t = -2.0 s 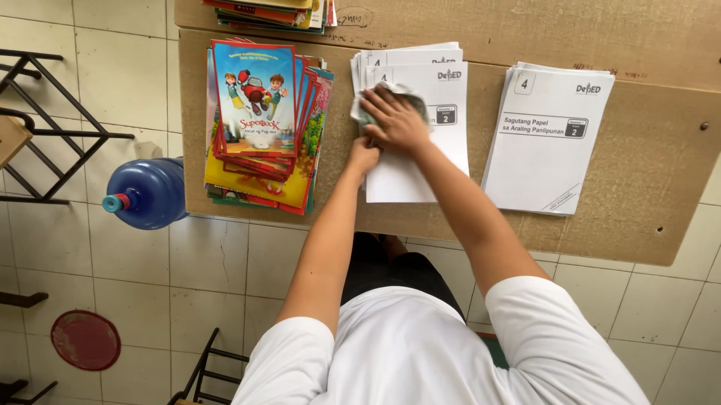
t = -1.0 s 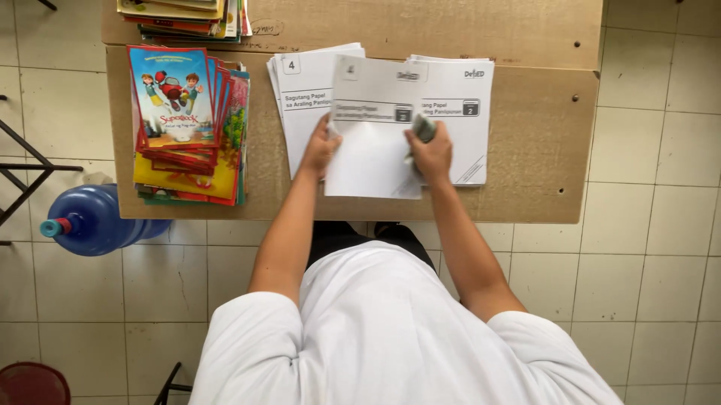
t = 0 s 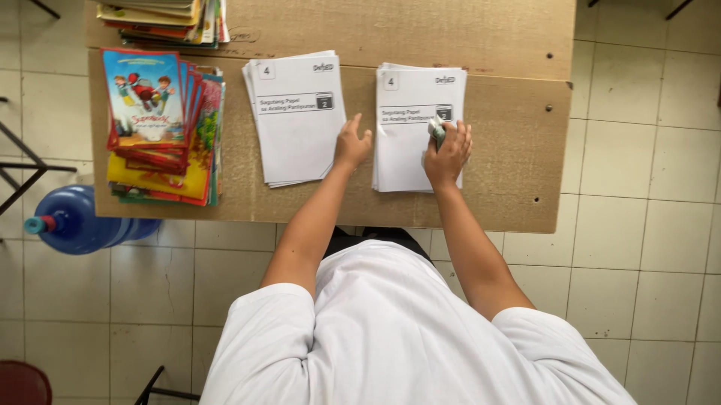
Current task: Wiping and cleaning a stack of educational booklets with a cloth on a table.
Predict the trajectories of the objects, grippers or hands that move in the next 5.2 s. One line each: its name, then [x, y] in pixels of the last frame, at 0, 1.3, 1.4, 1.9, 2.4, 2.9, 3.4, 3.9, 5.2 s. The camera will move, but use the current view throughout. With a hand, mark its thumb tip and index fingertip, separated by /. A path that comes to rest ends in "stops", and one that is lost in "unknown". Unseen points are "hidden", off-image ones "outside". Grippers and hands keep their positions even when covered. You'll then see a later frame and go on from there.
green and white cloth: [436, 133] [322, 50] [295, 69] [350, 58] [312, 126] [305, 73] [304, 113] [296, 82] [362, 108]
white DepEd booklet: [420, 129] [444, 119] stops
white DepEd booklet: [299, 119] [299, 119] [299, 119] [328, 98] [324, 97] [324, 97] [324, 97] [324, 97] [327, 91]
left hand: [366, 133]/[357, 114] [272, 93]/[267, 81] [273, 93]/[264, 76] [284, 100]/[272, 80] [286, 101]/[281, 79] [278, 92]/[274, 74] [270, 84]/[264, 67] [271, 89]/[269, 74] [286, 103]/[293, 91]
right hand: [430, 138]/[441, 126] [298, 67]/[309, 38] [276, 87]/[283, 59] [330, 64]/[344, 41] [294, 143]/[292, 118] [294, 87]/[296, 65] [284, 136]/[272, 109] [274, 100]/[272, 70] [347, 94]/[359, 94]

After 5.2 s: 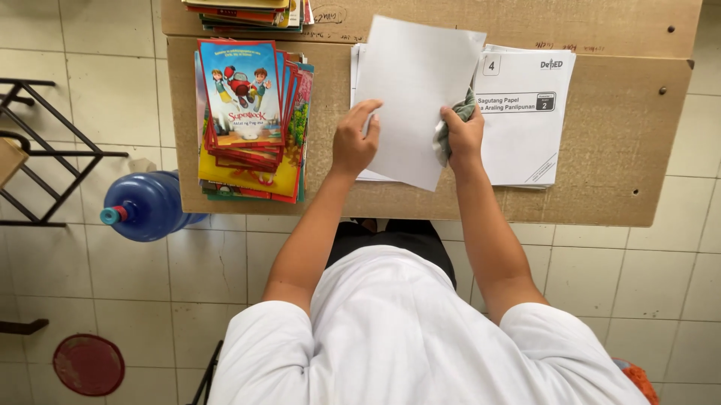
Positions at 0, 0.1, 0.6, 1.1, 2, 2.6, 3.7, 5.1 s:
green and white cloth: [455, 121] [456, 121] [412, 85] [402, 112] [404, 125] [406, 126] [400, 126] [433, 120]
left hand: [377, 120]/[385, 106] [368, 124]/[371, 110] [369, 116]/[359, 95] [370, 112]/[353, 90] [367, 115]/[355, 94] [363, 111]/[356, 92] [374, 114]/[360, 91] [427, 130]/[401, 107]
right hand: [440, 106]/[452, 105] [446, 106]/[458, 105] [392, 110]/[395, 80] [383, 131]/[376, 104] [385, 141]/[381, 116] [390, 142]/[380, 116] [382, 133]/[382, 113] [430, 116]/[431, 109]

